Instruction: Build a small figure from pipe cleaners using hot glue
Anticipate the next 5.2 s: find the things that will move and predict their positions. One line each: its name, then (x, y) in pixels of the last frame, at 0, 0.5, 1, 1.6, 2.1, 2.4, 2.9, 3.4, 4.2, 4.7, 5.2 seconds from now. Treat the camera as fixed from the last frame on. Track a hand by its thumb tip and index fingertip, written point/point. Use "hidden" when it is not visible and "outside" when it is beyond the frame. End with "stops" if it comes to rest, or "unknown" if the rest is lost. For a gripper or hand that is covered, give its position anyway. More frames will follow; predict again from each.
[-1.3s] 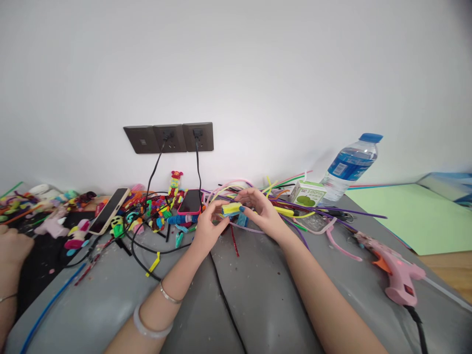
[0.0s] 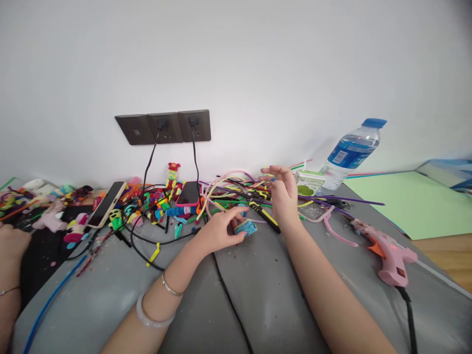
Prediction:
blue and yellow pipe cleaner tube: (246, 228) (249, 229) (251, 231) (250, 231) (247, 227) (247, 229) (248, 233) (251, 238) (243, 214) (237, 208) (248, 219)
left hand: (243, 233)/(251, 214) (244, 228)/(251, 225) (246, 231)/(251, 231) (245, 234)/(254, 229) (239, 222)/(245, 221) (240, 225)/(245, 226) (240, 231)/(243, 233) (241, 237)/(246, 244) (242, 221)/(240, 207) (233, 214)/(236, 202) (242, 225)/(248, 214)
right hand: (271, 182)/(271, 170) (271, 180)/(272, 170) (271, 181)/(273, 170) (273, 180)/(273, 170) (274, 179)/(274, 170) (273, 179)/(274, 170) (271, 180)/(273, 170) (270, 181)/(271, 171) (259, 179)/(253, 184) (246, 187)/(235, 195) (249, 183)/(232, 197)

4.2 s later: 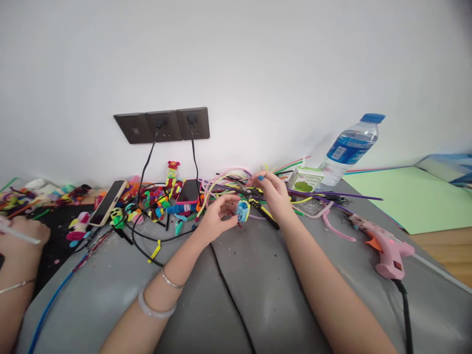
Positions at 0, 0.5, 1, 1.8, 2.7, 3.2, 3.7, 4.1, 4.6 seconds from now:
blue and yellow pipe cleaner tube: (242, 210) (236, 205) (247, 215) (246, 212) (245, 211) (251, 217) (249, 218) (238, 207) (236, 204)
left hand: (242, 217)/(239, 204) (233, 211)/(235, 199) (242, 221)/(248, 211) (238, 217)/(245, 208) (238, 216)/(245, 208) (244, 221)/(251, 212) (247, 224)/(251, 213) (235, 213)/(242, 203) (233, 209)/(239, 196)
right hand: (258, 176)/(252, 181) (245, 184)/(234, 192) (247, 180)/(231, 194) (264, 174)/(242, 187) (262, 177)/(240, 187) (258, 177)/(238, 186) (253, 178)/(237, 185) (256, 177)/(239, 184) (251, 178)/(238, 182)

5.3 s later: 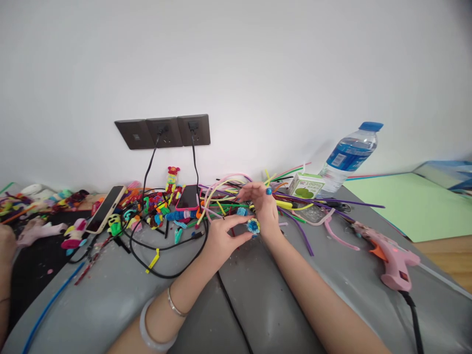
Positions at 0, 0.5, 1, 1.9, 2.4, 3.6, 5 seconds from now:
blue and yellow pipe cleaner tube: (252, 226) (248, 221) (239, 208) (226, 201) (227, 201) (226, 203) (227, 216)
left hand: (249, 232)/(254, 220) (245, 227)/(249, 215) (240, 217)/(235, 202) (226, 205)/(221, 196) (226, 207)/(223, 196) (224, 202)/(223, 206) (221, 203)/(222, 209)
right hand: (268, 187)/(244, 190) (267, 184)/(247, 187) (261, 181)/(244, 188) (232, 205)/(228, 193) (232, 204)/(229, 195) (229, 202)/(227, 199) (221, 222)/(224, 213)

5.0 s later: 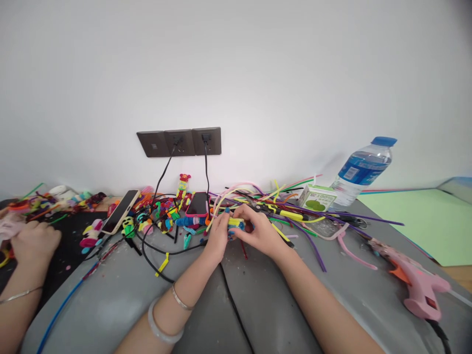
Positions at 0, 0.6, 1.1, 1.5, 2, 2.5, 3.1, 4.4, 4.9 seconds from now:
blue and yellow pipe cleaner tube: (236, 224) (238, 227) (239, 229) (240, 229) (237, 218) (247, 206) (235, 208) (232, 208) (231, 209)
left hand: (230, 210)/(231, 217) (240, 216)/(238, 221) (246, 220)/(238, 229) (247, 224)/(238, 231) (235, 210)/(234, 213) (218, 202)/(235, 200) (239, 212)/(241, 203) (232, 208)/(235, 195) (233, 209)/(235, 194)
right hand: (231, 229)/(233, 220) (227, 233)/(230, 224) (229, 231)/(235, 230) (230, 231)/(239, 230) (236, 222)/(234, 215) (251, 202)/(253, 205) (242, 209)/(249, 211) (228, 223)/(226, 224) (229, 222)/(228, 223)

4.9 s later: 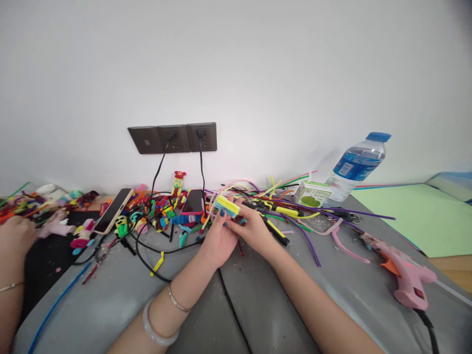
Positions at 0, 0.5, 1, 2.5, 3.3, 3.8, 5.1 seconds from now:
blue and yellow pipe cleaner tube: (227, 206) (224, 205) (231, 207) (261, 240) (254, 229) (255, 233) (235, 224)
left hand: (229, 207)/(230, 192) (223, 204)/(228, 195) (232, 208)/(233, 201) (256, 243)/(261, 235) (249, 235)/(256, 221) (252, 238)/(256, 226) (249, 227)/(244, 224)
right hand: (225, 220)/(224, 221) (231, 210)/(235, 215) (250, 194)/(249, 209) (271, 187)/(258, 206) (273, 187)/(258, 202) (266, 189)/(251, 202) (254, 192)/(248, 201)

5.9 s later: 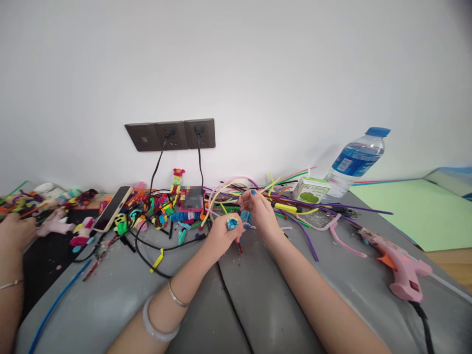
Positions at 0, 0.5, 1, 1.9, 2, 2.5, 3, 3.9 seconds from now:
blue and yellow pipe cleaner tube: (232, 224) (233, 226) (225, 224) (228, 224) (230, 227) (240, 222) (245, 225) (243, 231)
left hand: (251, 222)/(240, 232) (252, 232)/(237, 233) (243, 221)/(227, 231) (243, 220)/(227, 231) (244, 223)/(228, 231) (242, 230)/(247, 222) (244, 230)/(251, 223) (241, 230)/(246, 225)
right hand: (250, 189)/(244, 199) (252, 190)/(244, 198) (256, 190)/(255, 195) (250, 191)/(250, 199) (248, 192)/(248, 199) (244, 195)/(244, 202) (248, 191)/(244, 201) (228, 219)/(226, 220)

